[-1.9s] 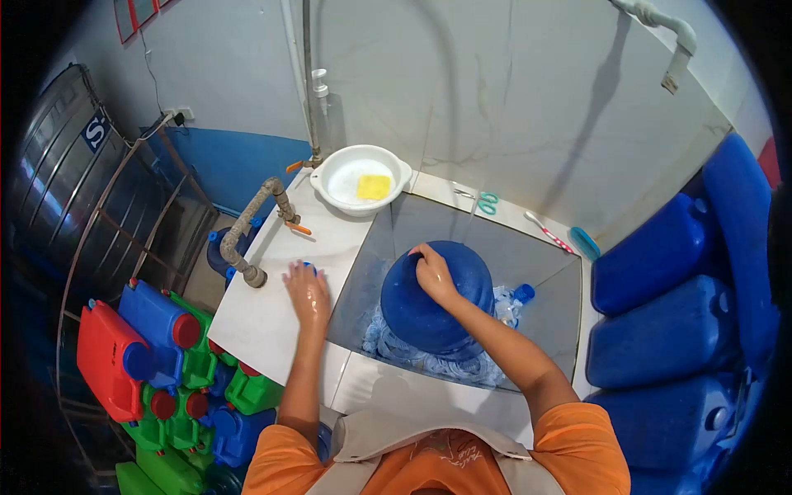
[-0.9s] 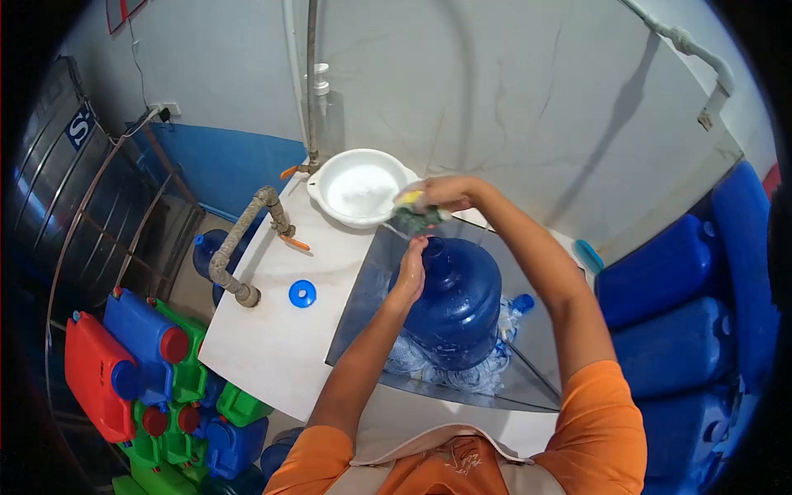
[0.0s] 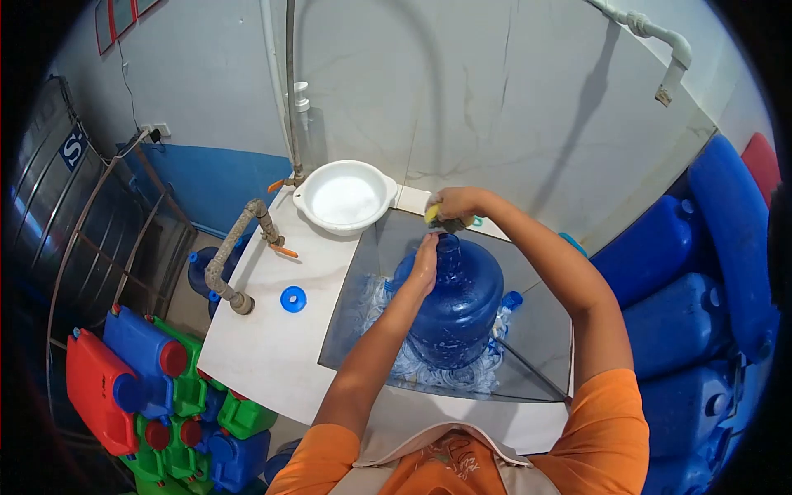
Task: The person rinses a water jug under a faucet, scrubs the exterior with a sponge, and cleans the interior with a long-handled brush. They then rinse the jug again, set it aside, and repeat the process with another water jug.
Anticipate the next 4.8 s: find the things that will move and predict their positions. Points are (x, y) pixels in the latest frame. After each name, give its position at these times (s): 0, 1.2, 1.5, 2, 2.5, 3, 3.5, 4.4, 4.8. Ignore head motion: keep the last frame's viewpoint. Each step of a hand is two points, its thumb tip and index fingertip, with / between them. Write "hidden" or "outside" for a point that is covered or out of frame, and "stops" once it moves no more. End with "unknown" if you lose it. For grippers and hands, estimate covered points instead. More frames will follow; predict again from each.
translucent blue round water jug: (452, 301) (459, 307) (457, 299) (463, 299) (468, 299) (468, 300) (429, 326) (427, 341) (431, 343)
yellow and green sponge: (444, 218) (365, 180) (339, 194) stops
long-handled metal brush: (535, 370) (535, 370) (535, 370) (535, 370) (535, 370) (534, 365) (577, 380) (513, 373) (610, 421)
left hand: (438, 233)/(447, 228) (460, 219)/(466, 221) (452, 224)/(462, 226) (453, 222)/(460, 226) (460, 226)/(460, 227) (477, 236)/(455, 227) (449, 283)/(428, 262) (461, 330)/(446, 297) (462, 332)/(450, 298)
right hand: (444, 218)/(428, 213) (392, 188)/(388, 184) (459, 217)/(454, 214) (467, 217)/(464, 216) (464, 212)/(460, 215) (524, 367)/(529, 361) (560, 374)/(560, 367) (462, 258)/(471, 267) (607, 394)/(597, 370)

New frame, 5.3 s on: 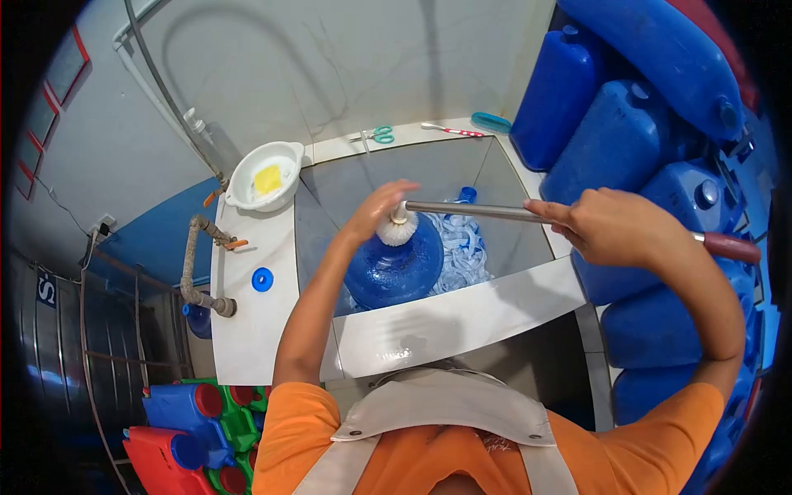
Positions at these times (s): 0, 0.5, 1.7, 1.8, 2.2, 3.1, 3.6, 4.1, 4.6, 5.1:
translucent blue round water jug: (392, 260) (380, 249) (382, 260) (380, 260) (382, 259) (379, 265) (391, 254) (464, 233) (530, 306) (520, 310)
long-handled metal brush: (551, 218) (517, 225) (523, 199) (525, 248) (542, 225) (467, 273) (422, 225) (595, 320) (621, 420) (612, 440)
left hand: (404, 191)/(414, 180) (427, 197)/(417, 222) (392, 197)/(411, 197) (398, 204)/(415, 202) (385, 201)/(400, 191) (378, 211)/(382, 195) (429, 239)/(411, 212) (569, 295)/(585, 268) (596, 380)/(623, 369) (587, 385)/(614, 372)
right hand: (570, 228)/(541, 204) (557, 237)/(529, 216) (512, 205)/(486, 197) (515, 233)/(489, 219) (485, 214)/(462, 207) (450, 239)/(447, 234) (455, 226)/(451, 216) (609, 316)/(624, 315) (620, 408)/(631, 403) (608, 413)/(619, 403)

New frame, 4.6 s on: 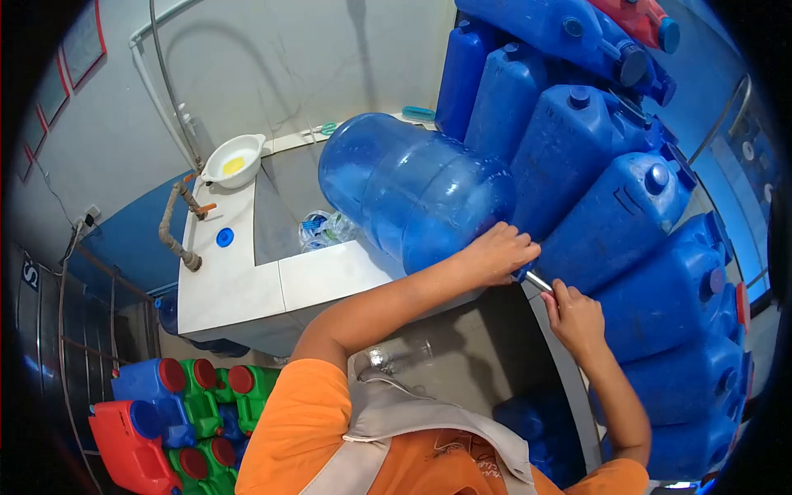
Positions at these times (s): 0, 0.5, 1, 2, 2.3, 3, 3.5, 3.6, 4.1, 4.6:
long-handled metal brush: (532, 277) (525, 287) (521, 303) (511, 317) (507, 333) (508, 328) (489, 330) (502, 328) (512, 340) (514, 318)
left hand: (511, 272)/(531, 248) (504, 280)/(523, 255) (497, 301)/(517, 283) (476, 302)/(497, 284) (474, 299)/(496, 280) (475, 300)/(495, 285) (467, 320)/(494, 303) (470, 316)/(496, 300) (465, 317)/(493, 304) (482, 303)/(506, 287)
right hand: (545, 292)/(558, 288) (532, 299)/(545, 291) (529, 314)/(528, 316) (540, 346)/(547, 356) (543, 386)/(544, 396) (534, 366)/(533, 382) (503, 344)/(504, 361) (522, 349)/(530, 360) (547, 385)/(549, 395) (535, 347)/(536, 362)

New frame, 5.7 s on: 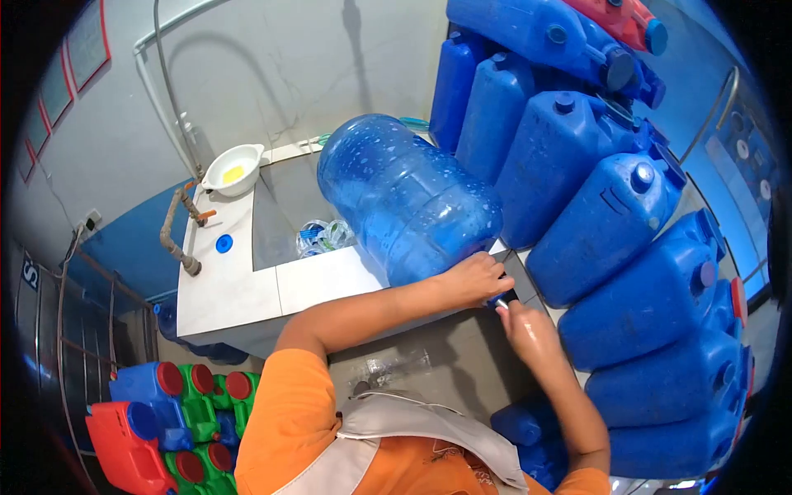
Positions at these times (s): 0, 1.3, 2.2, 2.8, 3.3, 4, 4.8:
translucent blue round water jug: (410, 202) (398, 186) (393, 186) (413, 186) (408, 185) (395, 190) (399, 189)
long-handled metal brush: (501, 306) (489, 335) (485, 330) (503, 313) (513, 305) (495, 318) (512, 305)
left hand: (490, 291)/(503, 279) (455, 290)/(480, 273) (455, 255)/(473, 239) (460, 254)/(478, 229) (455, 255)/(476, 232) (452, 253)/(472, 233) (444, 265)/(476, 244)
right hand: (507, 304)/(520, 313) (524, 389)/(521, 407) (529, 408)/(526, 420) (556, 395)/(558, 404) (571, 377)/(576, 386) (542, 399)/(542, 411) (576, 369)/(585, 377)

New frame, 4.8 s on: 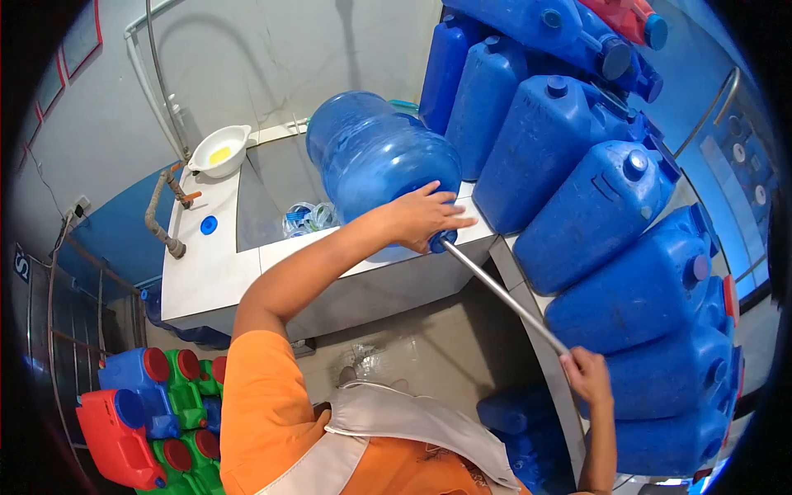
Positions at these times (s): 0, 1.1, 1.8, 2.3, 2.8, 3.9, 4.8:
translucent blue round water jug: (382, 167) (375, 163) (377, 163) (373, 163) (364, 164) (362, 166) (357, 177)
long-handled metal brush: (497, 290) (469, 304) (482, 287) (484, 286) (482, 286) (468, 292) (482, 268)
left hand: (427, 246)/(461, 225) (436, 259)/(461, 240) (426, 257)/(453, 241) (422, 258)/(450, 244) (422, 258)/(448, 239) (433, 249)/(458, 225) (450, 269)/(464, 251)
right hand: (562, 358)/(572, 367) (502, 355)/(500, 370) (524, 339)/(535, 347) (527, 333)/(538, 338) (539, 344)/(548, 351) (501, 339)/(503, 357) (497, 280)/(511, 283)

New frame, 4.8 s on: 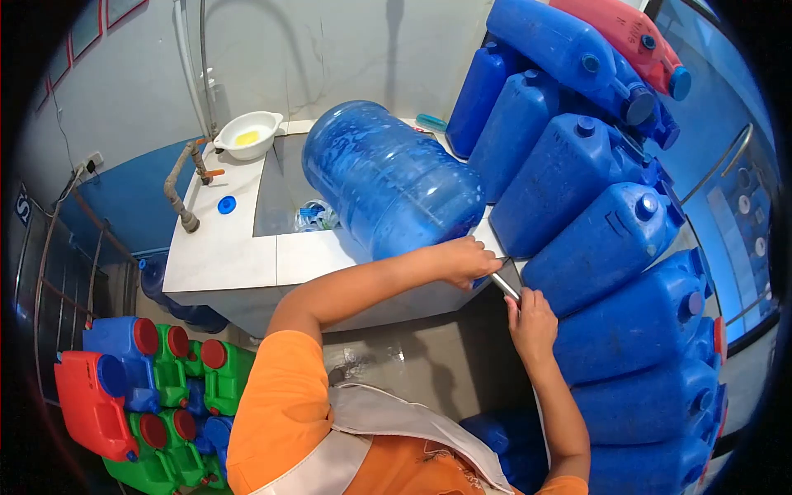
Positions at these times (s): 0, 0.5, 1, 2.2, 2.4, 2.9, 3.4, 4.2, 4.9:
translucent blue round water jug: (394, 182) (402, 182) (403, 184) (412, 186) (417, 180) (419, 171) (416, 171) (427, 174) (387, 158)
long-handled metal brush: (501, 283) (487, 294) (485, 296) (492, 316) (504, 304) (504, 321) (513, 303) (502, 294) (469, 195)
left hand: (468, 282)/(485, 266) (470, 286)/(487, 270) (468, 290)/(487, 273) (478, 283)/(490, 273) (469, 286)/(486, 273) (456, 283)/(478, 272) (454, 249)/(477, 237) (469, 264)/(492, 253) (460, 201)/(473, 173)
right hand: (513, 296)/(526, 300) (486, 304)/(493, 299) (486, 304)/(492, 304) (512, 326)/(503, 335) (525, 336)/(528, 330) (542, 377)/(545, 368) (555, 377)/(561, 368) (520, 330)/(520, 297) (491, 219)/(485, 201)

